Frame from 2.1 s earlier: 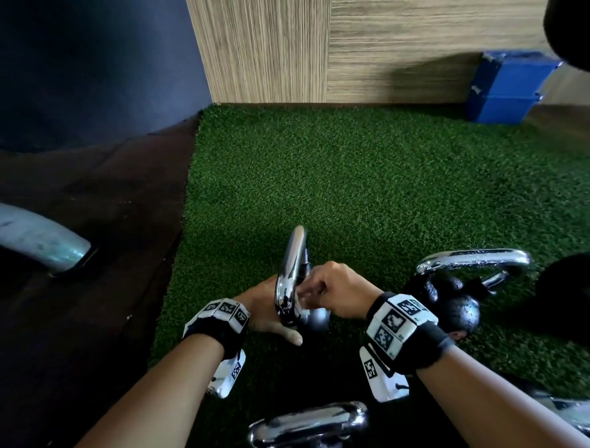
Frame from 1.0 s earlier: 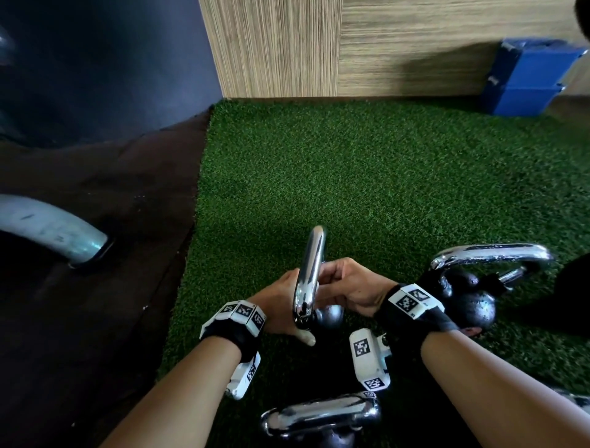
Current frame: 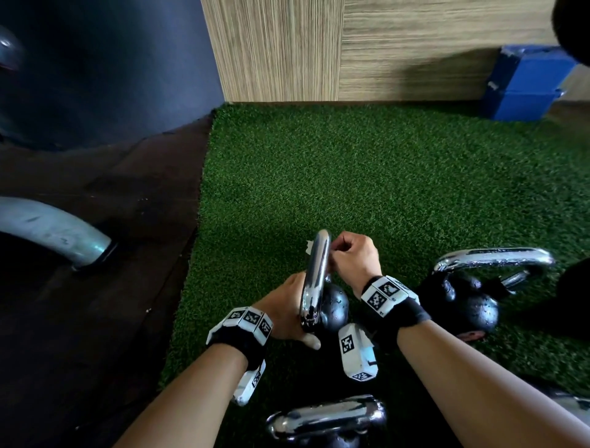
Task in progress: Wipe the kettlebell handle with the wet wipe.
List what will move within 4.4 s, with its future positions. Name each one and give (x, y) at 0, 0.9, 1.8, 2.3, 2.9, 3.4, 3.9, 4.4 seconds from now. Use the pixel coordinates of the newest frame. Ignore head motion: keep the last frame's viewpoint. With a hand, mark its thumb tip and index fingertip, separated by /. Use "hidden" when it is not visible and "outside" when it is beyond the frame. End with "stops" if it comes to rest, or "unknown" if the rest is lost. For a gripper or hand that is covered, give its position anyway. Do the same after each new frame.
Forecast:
white wet wipe: (311, 247) (336, 244) (449, 258) outside outside (550, 236) (530, 244) (510, 249)
left hand: (316, 348)/(314, 275) (330, 302)/(312, 280) (340, 278)/(343, 234) (421, 310)/(419, 285) (454, 332)/(415, 309) (495, 318)/(420, 297) (475, 314)/(428, 298) (469, 313)/(428, 296)
right hand: (330, 254)/(328, 254) (340, 245)/(311, 226) (446, 258)/(437, 250) outside outside (552, 241)/(539, 227) (535, 246)/(512, 232) (511, 248)/(502, 245)

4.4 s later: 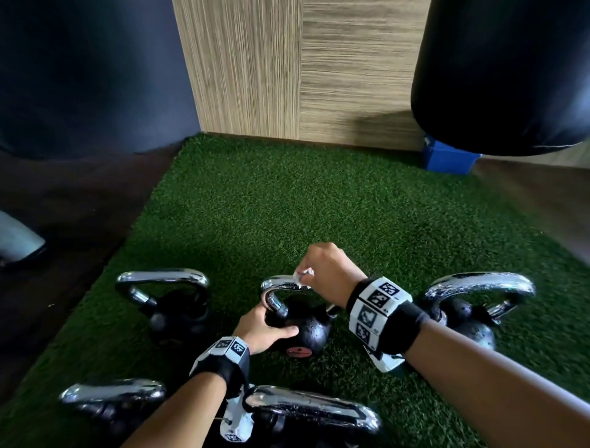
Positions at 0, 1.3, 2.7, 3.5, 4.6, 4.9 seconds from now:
white wet wipe: (303, 276) (353, 301) (299, 273) (292, 281) (267, 307) (273, 292)
left hand: (296, 330)/(278, 314) (297, 329)/(281, 309) (295, 266)/(303, 258) (289, 286)/(292, 268) (267, 308)/(269, 299) (275, 294)/(275, 290)
right hand: (302, 275)/(299, 272) (349, 308)/(350, 297) (298, 276)/(314, 240) (316, 321)/(321, 305) (324, 330)/(327, 311) (345, 338)/(346, 330)

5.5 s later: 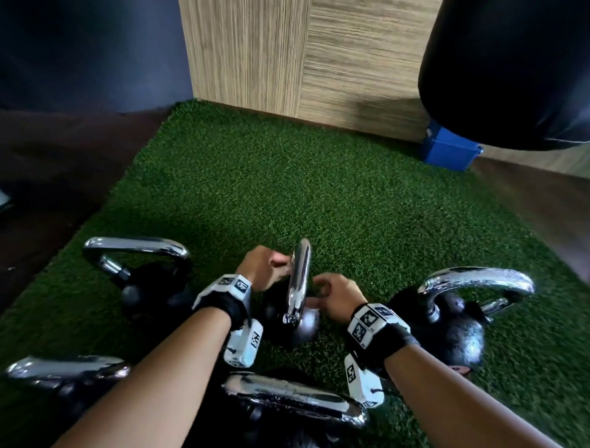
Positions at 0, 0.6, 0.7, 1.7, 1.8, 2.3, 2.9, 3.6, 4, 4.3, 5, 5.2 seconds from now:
white wet wipe: (289, 263) (297, 241) (297, 239) (289, 298) (287, 314) (285, 324) (294, 255) (327, 252) (311, 266) (310, 266) (312, 243) (310, 240)
left hand: (291, 269)/(291, 265) (293, 244)/(297, 240) (289, 246)/(296, 239) (288, 299)/(291, 298) (288, 313)/(291, 310) (285, 331)/(295, 319) (292, 259)/(291, 242) (286, 351)/(295, 273) (303, 345)/(298, 273) (300, 347)/(296, 275) (300, 336)/(296, 279) (300, 331)/(297, 282)
right hand: (306, 302)/(309, 292) (301, 303)/(300, 292) (300, 302)/(299, 290) (305, 304)/(305, 296) (304, 304)/(304, 297) (306, 303)/(304, 293) (299, 251)/(294, 243) (327, 248)/(335, 243) (312, 266)/(312, 262) (309, 277)/(311, 263) (309, 251)/(309, 236) (309, 246)/(308, 231)

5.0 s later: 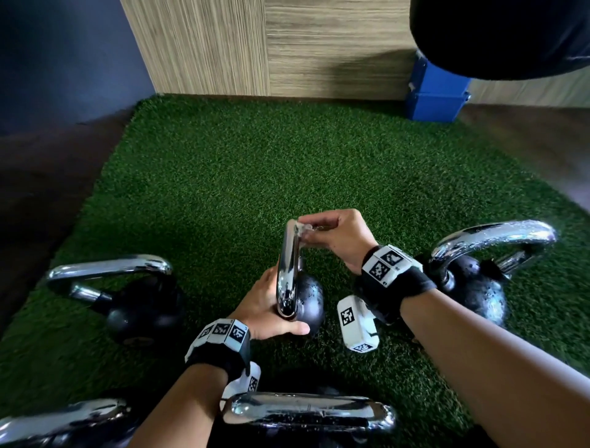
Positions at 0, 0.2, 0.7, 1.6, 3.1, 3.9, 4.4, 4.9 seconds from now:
white wet wipe: (304, 229) (301, 227) (288, 261) (296, 300) (307, 273) (309, 256) (312, 235) (308, 249)
left hand: (309, 331)/(294, 270) (308, 326)/(297, 272) (305, 318)/(301, 260) (306, 325)/(305, 294) (307, 341)/(312, 263) (308, 341)/(296, 263) (309, 343)/(292, 262) (304, 355)/(299, 263)
right hand: (303, 238)/(299, 222) (302, 233)/(298, 217) (289, 267)/(285, 251) (296, 295)/(284, 290) (301, 284)/(291, 275) (302, 262)/(308, 256) (307, 241)/(314, 246) (300, 250)/(306, 257)

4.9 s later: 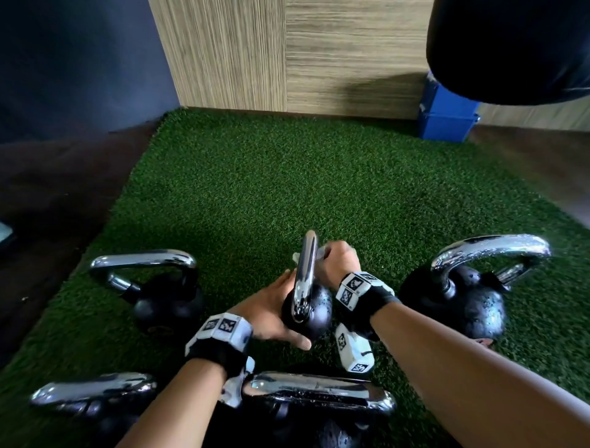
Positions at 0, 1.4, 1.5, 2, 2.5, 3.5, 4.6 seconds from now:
white wet wipe: (319, 253) (347, 264) (354, 262) (358, 356) (340, 381) (348, 399) (396, 428)
medium black kettlebell with chrome handle and red label: (317, 413) (317, 413) (317, 413) (317, 413) (315, 414) (314, 412) (317, 398)
left hand: (312, 350)/(311, 266) (260, 279)/(296, 236) (243, 273)/(275, 226) (238, 426)/(262, 382) outside/(264, 389) outside/(283, 409) (251, 444)/(264, 397)
right hand: (312, 254)/(317, 261) (342, 273)/(350, 262) (348, 264)/(350, 257) (362, 378)/(348, 342) (344, 386)/(341, 355) (364, 399)/(350, 401) (412, 419)/(399, 415)

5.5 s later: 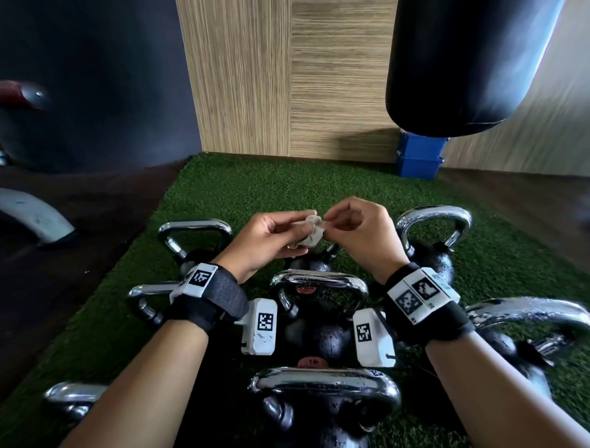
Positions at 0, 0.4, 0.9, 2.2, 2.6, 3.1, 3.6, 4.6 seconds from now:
white wet wipe: (312, 232) (316, 278) (298, 276) (276, 301) (301, 280) (306, 284) (304, 268) (303, 313)
left hand: (307, 227)/(316, 211) (322, 273)/(325, 258) (300, 267)/(301, 258) (283, 300)/(280, 302) (304, 278)/(298, 287) (307, 284)/(307, 286) (312, 264)/(315, 254) (301, 316)/(306, 308)
right hand: (318, 227)/(326, 219) (344, 334)/(346, 320) (335, 323)/(341, 317) (343, 345)/(348, 316) (334, 356)/(337, 347) (318, 330)/(316, 313) (314, 325)/(312, 309) (315, 325)/(313, 306)

